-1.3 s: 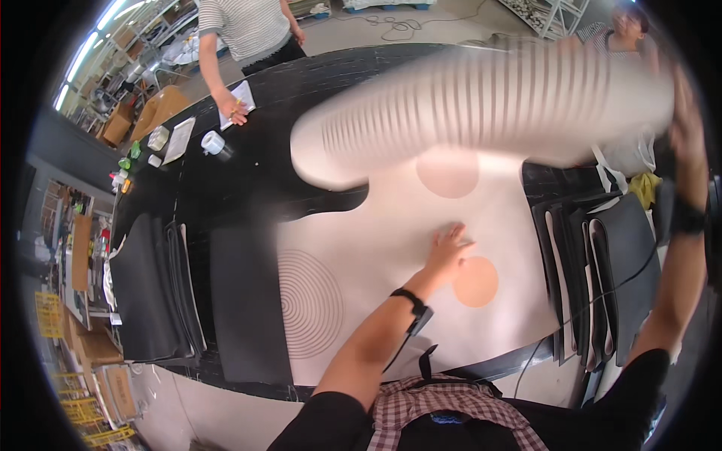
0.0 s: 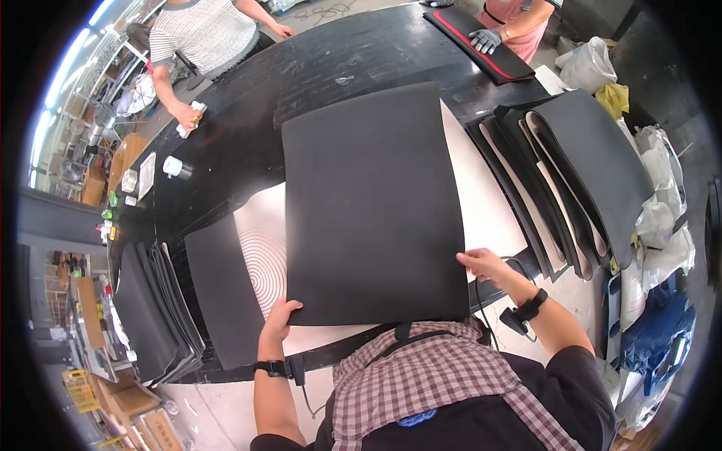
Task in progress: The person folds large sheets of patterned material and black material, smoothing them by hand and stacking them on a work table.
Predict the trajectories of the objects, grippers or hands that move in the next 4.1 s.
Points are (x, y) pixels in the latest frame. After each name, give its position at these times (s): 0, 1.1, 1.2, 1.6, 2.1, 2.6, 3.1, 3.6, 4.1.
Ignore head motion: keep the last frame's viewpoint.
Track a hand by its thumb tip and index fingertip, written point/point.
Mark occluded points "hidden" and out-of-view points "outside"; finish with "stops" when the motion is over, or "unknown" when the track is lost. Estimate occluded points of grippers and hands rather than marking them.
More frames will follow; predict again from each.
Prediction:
large pink patterned mat with black backing: (367, 231) (357, 178) (358, 176) (353, 168) (347, 183) (344, 245) (349, 245) (361, 236) (372, 240)
left hand: (298, 294)/(303, 292) (303, 161)/(307, 163) (302, 162)/(306, 165) (308, 159)/(310, 162) (251, 252)/(236, 246) (222, 332)/(212, 332) (346, 267)/(358, 269) (351, 274)/(356, 269) (365, 291)/(364, 289)
right hand: (458, 253)/(459, 262) (448, 106)/(444, 106) (448, 105)/(445, 105) (355, 62)/(348, 49) (372, 64)/(366, 50) (472, 252)/(456, 238) (471, 262)/(459, 232) (507, 203)/(505, 192) (524, 221)/(527, 221)

